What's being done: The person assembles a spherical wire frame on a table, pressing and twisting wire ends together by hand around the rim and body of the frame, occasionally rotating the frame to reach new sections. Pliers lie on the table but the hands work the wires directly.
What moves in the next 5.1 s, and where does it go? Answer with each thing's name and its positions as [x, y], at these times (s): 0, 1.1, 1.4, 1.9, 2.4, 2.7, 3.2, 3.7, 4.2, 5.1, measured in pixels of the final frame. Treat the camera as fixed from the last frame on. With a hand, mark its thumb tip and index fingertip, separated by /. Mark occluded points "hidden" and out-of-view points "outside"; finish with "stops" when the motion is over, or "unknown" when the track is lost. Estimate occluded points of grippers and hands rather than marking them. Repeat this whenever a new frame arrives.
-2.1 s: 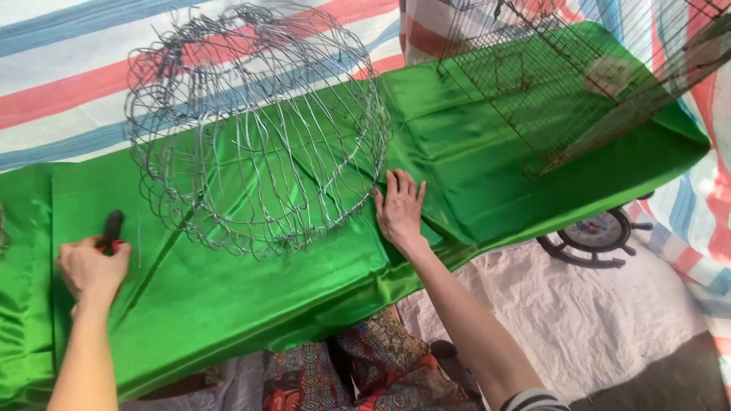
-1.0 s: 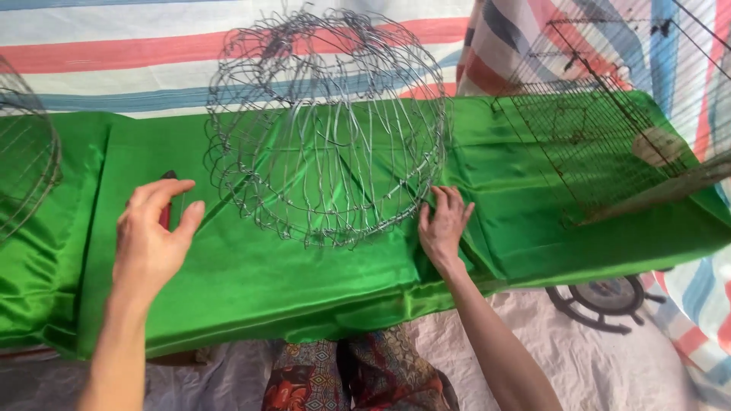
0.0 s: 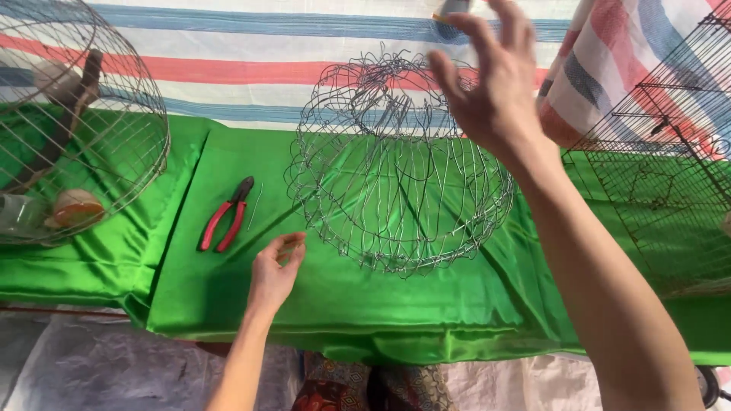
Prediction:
spherical wire frame: [402, 163] [386, 152] [399, 149] [403, 142] [407, 148] [409, 151] [418, 167] [414, 164] stops
left hand: [304, 251]/[304, 238] [254, 286]/[256, 273] [230, 362]/[235, 351] outside [167, 298]/[165, 285] [329, 222]/[332, 209] [379, 168]/[374, 139] [367, 165]/[362, 148] [362, 164]/[360, 169] [346, 126]/[360, 115]
right hand: [432, 56]/[447, 20] [406, 109]/[396, 100] [404, 153]/[394, 147] [442, 91]/[435, 81] unknown

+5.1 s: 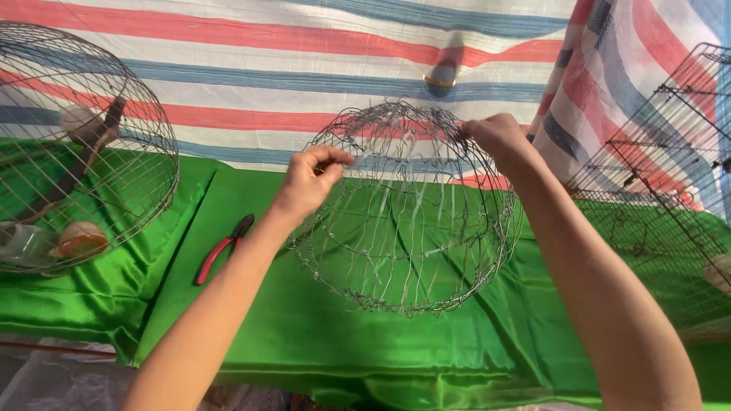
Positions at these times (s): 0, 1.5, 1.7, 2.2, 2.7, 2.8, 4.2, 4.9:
left hand: [340, 172]/[353, 162] [314, 233]/[324, 225] [322, 277]/[325, 267] [332, 280]/[327, 276] [326, 275]/[321, 268] [326, 275]/[322, 267] [326, 275]/[330, 268] [331, 276]/[334, 269]
right hand: [461, 126]/[467, 132] [492, 222]/[482, 217] [414, 315]/[402, 304] [330, 327]/[341, 281] [336, 313]/[342, 272] [334, 312]/[341, 271] [346, 319]/[345, 287] [354, 304]/[360, 275]

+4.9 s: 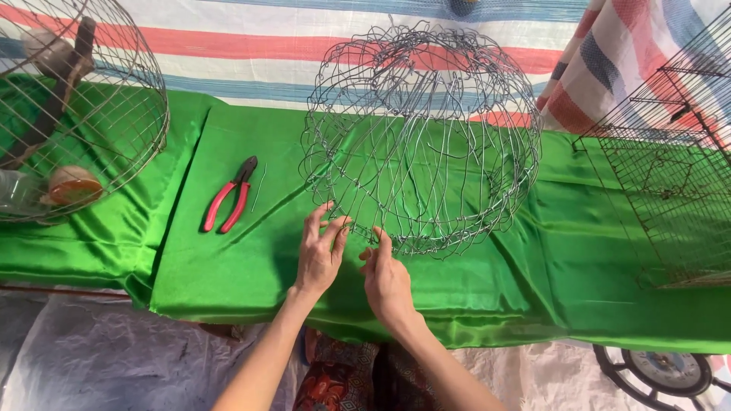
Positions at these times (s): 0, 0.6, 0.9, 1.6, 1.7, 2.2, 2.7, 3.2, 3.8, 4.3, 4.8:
right hand: [373, 257]/[378, 228] [367, 246]/[363, 232] [368, 249]/[367, 232] [403, 300]/[399, 275] [434, 293]/[428, 277] [451, 253]/[456, 235] [447, 249]/[448, 239] [444, 261]/[445, 239] [444, 257]/[444, 238] [445, 256]/[446, 237] [457, 255]/[481, 231]

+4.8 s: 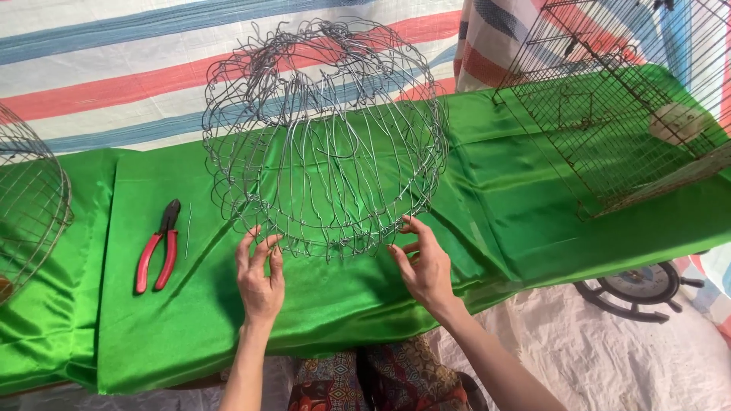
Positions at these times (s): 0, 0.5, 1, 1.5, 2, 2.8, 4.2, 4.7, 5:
right hand: [393, 246]/[409, 215] [387, 250]/[399, 221] [394, 247]/[402, 220] [410, 225]/[424, 208] [405, 224]/[422, 210] [407, 222]/[414, 211] [424, 218]/[397, 214] [419, 222]/[400, 228] [418, 227]/[413, 242]

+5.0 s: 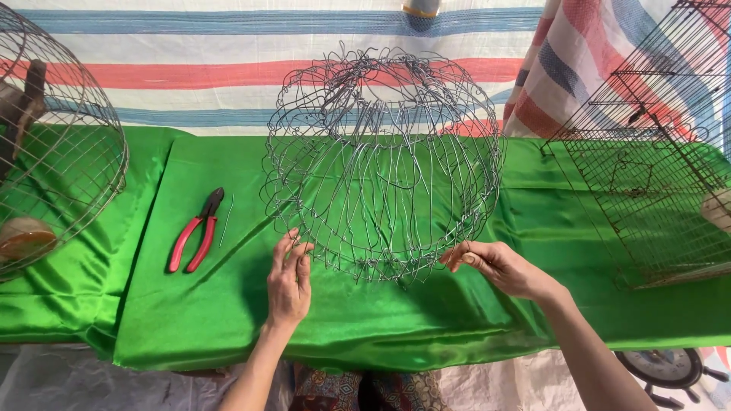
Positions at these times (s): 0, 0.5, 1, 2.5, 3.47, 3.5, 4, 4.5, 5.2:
spherical wire frame: [383, 164] [385, 164] [384, 166] [377, 162] [382, 177] [382, 178] [387, 186] stops
left hand: [305, 256]/[313, 247] [306, 256]/[316, 247] [305, 256]/[314, 246] [308, 256]/[309, 243] [293, 264]/[296, 254] [291, 265]/[295, 254] [288, 269]/[300, 263] [285, 262]/[298, 259] [285, 258]/[300, 257]
right hand: [462, 254]/[452, 268] [461, 251]/[459, 270] [462, 254]/[448, 255] [419, 59]/[444, 82] [444, 51]/[445, 54] [445, 53]/[445, 56] [460, 90]/[465, 91] [402, 60]/[407, 63] [399, 77]/[406, 73]

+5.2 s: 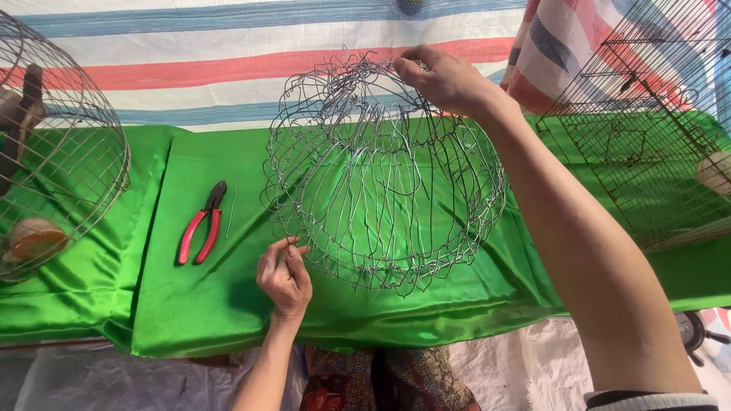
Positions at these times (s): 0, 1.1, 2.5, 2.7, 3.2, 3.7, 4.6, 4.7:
left hand: [293, 249]/[307, 248] [291, 247]/[306, 248] [261, 252]/[263, 245] [247, 243]/[256, 236] [261, 196]/[276, 196] [250, 173]/[277, 182] [249, 169]/[274, 176] [247, 171]/[272, 177]
right hand: [397, 64]/[403, 60] [367, 66]/[386, 60] [491, 70]/[486, 73] [533, 115]/[517, 114] [531, 155]/[507, 161] [516, 163]/[483, 166] [507, 164]/[470, 170] [504, 165]/[471, 172]

